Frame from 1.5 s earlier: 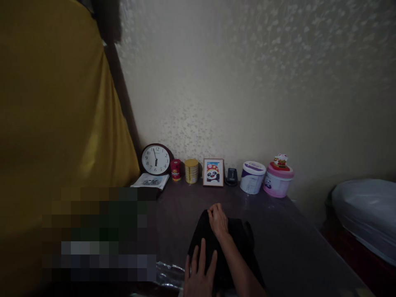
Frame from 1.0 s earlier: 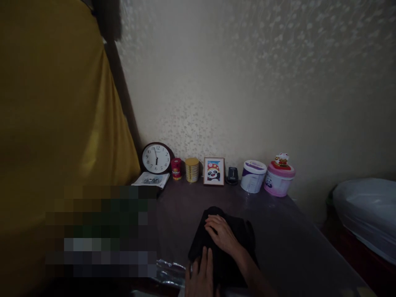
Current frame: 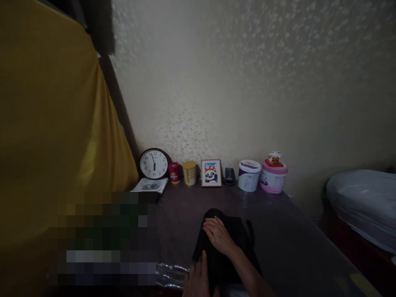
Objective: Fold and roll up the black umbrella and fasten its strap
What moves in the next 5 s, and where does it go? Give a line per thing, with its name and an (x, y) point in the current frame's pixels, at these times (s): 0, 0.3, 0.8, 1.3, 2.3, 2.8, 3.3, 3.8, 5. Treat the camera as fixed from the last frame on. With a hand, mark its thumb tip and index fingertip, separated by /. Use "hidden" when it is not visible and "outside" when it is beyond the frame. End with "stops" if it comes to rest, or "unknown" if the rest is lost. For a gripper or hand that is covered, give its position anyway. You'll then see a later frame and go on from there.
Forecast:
left hand: (210, 292)/(203, 252) (210, 293)/(204, 252) (212, 289)/(204, 251) (212, 289)/(205, 252) (210, 288)/(202, 258) (213, 286)/(210, 249) (212, 288)/(204, 253) (212, 285)/(203, 256) (213, 282)/(202, 255)
right hand: (206, 227)/(201, 229) (209, 216)/(204, 219) (248, 221)/(245, 220) (241, 236)/(240, 235) (202, 227)/(206, 217) (201, 226)/(201, 221) (208, 230)/(203, 229) (209, 210)/(205, 206) (241, 243)/(241, 241)

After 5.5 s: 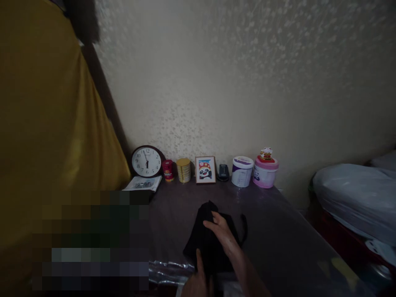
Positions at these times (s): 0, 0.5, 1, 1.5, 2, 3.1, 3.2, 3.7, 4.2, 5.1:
left hand: (206, 278)/(196, 251) (206, 278)/(194, 254) (208, 280)/(201, 247) (205, 276)/(195, 250) (205, 276)/(195, 251) (210, 246)/(207, 231) (210, 248)/(206, 232) (210, 257)/(200, 237) stops
right hand: (205, 221)/(206, 212) (195, 229)/(199, 215) (191, 237)/(188, 233) (202, 226)/(197, 225) (200, 216)/(197, 211) (200, 286)/(194, 295) (207, 250)/(201, 256) (202, 212)/(198, 212) unknown

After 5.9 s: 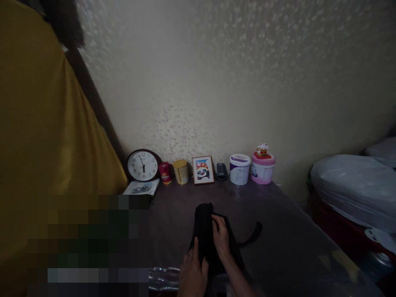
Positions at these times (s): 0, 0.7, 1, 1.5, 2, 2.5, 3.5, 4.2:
black folding umbrella: (207, 241) (207, 243) (208, 247) (209, 251) (208, 251) (208, 250) (208, 247) (207, 246)
left hand: (201, 259)/(197, 241) (206, 268)/(197, 254) (205, 283)/(195, 260) (205, 284)/(198, 260) (205, 290)/(190, 253) (206, 288)/(197, 253) (204, 283)/(196, 254) (203, 283)/(196, 254)
right hand: (213, 221)/(210, 216) (201, 215)/(196, 212) (199, 221)/(195, 214) (199, 250)/(191, 239) (198, 265)/(189, 256) (200, 271)/(191, 274) (233, 224)/(229, 221) (221, 233)/(216, 227)

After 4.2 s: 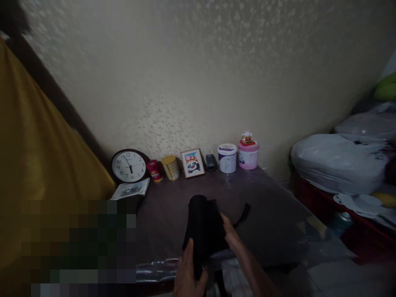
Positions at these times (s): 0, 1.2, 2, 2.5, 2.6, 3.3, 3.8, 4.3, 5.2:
left hand: (200, 265)/(192, 242) (198, 265)/(189, 246) (198, 266)/(189, 248) (191, 256)/(188, 245) (188, 247)/(188, 243) (188, 245)/(186, 234) (199, 256)/(189, 234) (199, 256)/(187, 237) (198, 255)/(186, 238)
right hand: (213, 219)/(209, 214) (195, 203)/(193, 197) (189, 223)/(189, 212) (189, 240)/(182, 234) (189, 238)/(182, 235) (192, 213)/(187, 208) (190, 204)/(186, 201) (223, 209)/(219, 210) (202, 215)/(200, 209)

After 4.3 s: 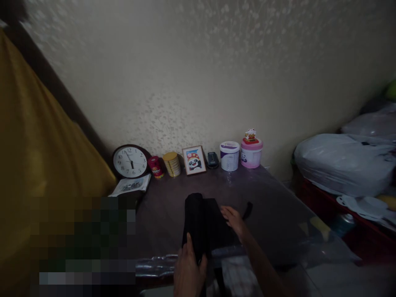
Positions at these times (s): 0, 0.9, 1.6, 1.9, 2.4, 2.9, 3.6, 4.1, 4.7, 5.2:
left hand: (199, 253)/(188, 234) (199, 252)/(187, 234) (198, 253)/(186, 235) (197, 254)/(187, 241) (198, 254)/(192, 244) (198, 254)/(193, 244) (198, 254)/(183, 236) (196, 253)/(188, 234) (196, 251)/(184, 234) (193, 250)/(184, 235)
right hand: (224, 207)/(220, 208) (203, 213)/(201, 207) (204, 206)/(201, 200) (199, 200)/(197, 194) (191, 206)/(192, 196) (187, 210)/(190, 199) (185, 237)/(183, 224) (190, 248)/(183, 237) (220, 220)/(218, 215) (207, 232)/(204, 223)

